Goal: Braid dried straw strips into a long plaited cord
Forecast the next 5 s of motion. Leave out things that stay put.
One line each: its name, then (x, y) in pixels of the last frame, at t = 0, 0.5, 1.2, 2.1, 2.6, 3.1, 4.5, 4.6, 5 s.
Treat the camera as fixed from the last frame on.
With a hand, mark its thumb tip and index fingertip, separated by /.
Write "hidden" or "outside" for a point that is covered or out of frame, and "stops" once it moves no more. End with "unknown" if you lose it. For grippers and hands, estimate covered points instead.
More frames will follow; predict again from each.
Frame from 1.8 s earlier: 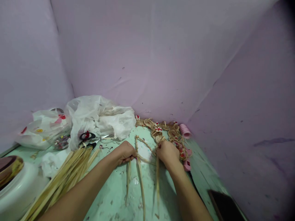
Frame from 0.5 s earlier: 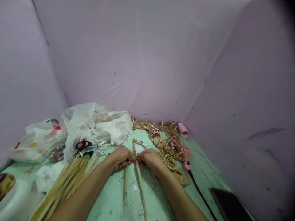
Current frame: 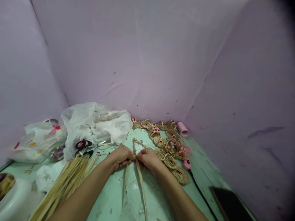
right hand: (138, 158)/(137, 161) (138, 159)/(137, 162) (141, 166)/(134, 168) (137, 158)/(137, 160) (135, 158)/(139, 159) (139, 160)/(139, 159) (139, 161)/(138, 163) (137, 162)/(137, 164) (139, 168)/(140, 173)

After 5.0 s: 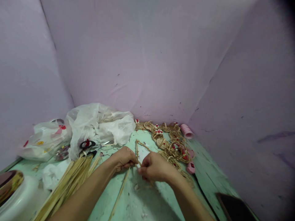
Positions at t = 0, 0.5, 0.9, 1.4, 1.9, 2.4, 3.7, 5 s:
left hand: (138, 162)/(134, 162) (137, 162)/(133, 165) (136, 168)/(135, 172) (136, 158)/(137, 161) (137, 163)/(135, 164) (138, 166)/(136, 165) unknown
right hand: (141, 170)/(142, 175) (139, 162)/(140, 164) (138, 162)/(140, 162) (139, 162)/(140, 162) (141, 165)/(139, 166) (146, 167)/(145, 168) (140, 167)/(142, 168) (134, 168)/(137, 169)

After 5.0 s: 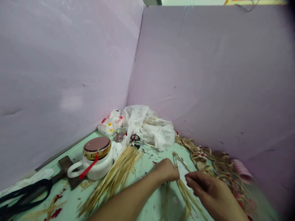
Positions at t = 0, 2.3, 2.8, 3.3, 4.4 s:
braided straw cord with loose ends: (177, 172) hidden (176, 162) hidden (179, 171)
dried straw strip: hidden (136, 158) (130, 163) (226, 204) (187, 194)
right hand: (186, 179)/(183, 180) (140, 141)/(142, 140) (132, 150)/(134, 152) (196, 162)/(193, 156) (183, 177)/(178, 176)

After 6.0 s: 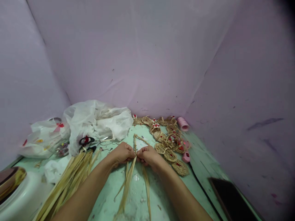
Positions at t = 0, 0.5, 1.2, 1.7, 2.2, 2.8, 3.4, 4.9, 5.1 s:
dried straw strip: (128, 183) (127, 190) (124, 187) hidden hidden hidden hidden hidden hidden
left hand: (134, 156)/(132, 158) (131, 157)/(132, 160) (133, 150)/(133, 155) (137, 159)/(136, 162) (137, 157)/(135, 161) (135, 158)/(134, 160) (136, 159)/(132, 163) (125, 172)/(124, 182) (125, 173)/(124, 182)
right hand: (138, 157)/(138, 158) (137, 157)/(139, 158) (139, 156)/(141, 158) (139, 159)/(138, 161) (138, 162)/(137, 165) (136, 158)/(138, 159) stops

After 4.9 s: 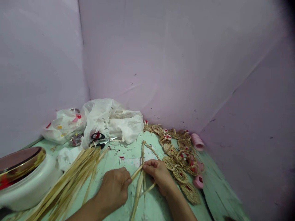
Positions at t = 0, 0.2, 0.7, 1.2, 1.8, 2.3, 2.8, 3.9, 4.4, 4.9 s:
left hand: (129, 178)/(126, 188) (130, 179)/(126, 189) (128, 179)/(125, 189) (136, 160)/(138, 161) (140, 166)/(139, 169) (138, 167)/(139, 171) (142, 176)/(142, 176) (140, 169)/(138, 170) (141, 169)/(139, 169) (141, 167)/(139, 167)
right hand: (142, 166)/(143, 169) (142, 166)/(143, 168) (142, 166)/(143, 169) (143, 165)/(144, 168) (142, 168)/(144, 170) (141, 166)/(142, 170) (143, 166)/(144, 168) (145, 171)/(143, 170) (145, 172)/(144, 171) (155, 170)/(156, 177)

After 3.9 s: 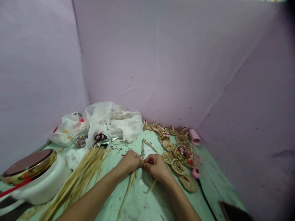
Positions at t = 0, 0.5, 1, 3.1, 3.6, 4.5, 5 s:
dried straw strip: hidden hidden hidden (104, 163) (105, 163) (161, 182) (162, 184)
right hand: (146, 166)/(144, 166) (146, 167)/(145, 167) (155, 165)/(156, 170) (108, 149)/(109, 151) (106, 138)/(110, 136) (149, 162)/(145, 163) (148, 164)/(149, 172)

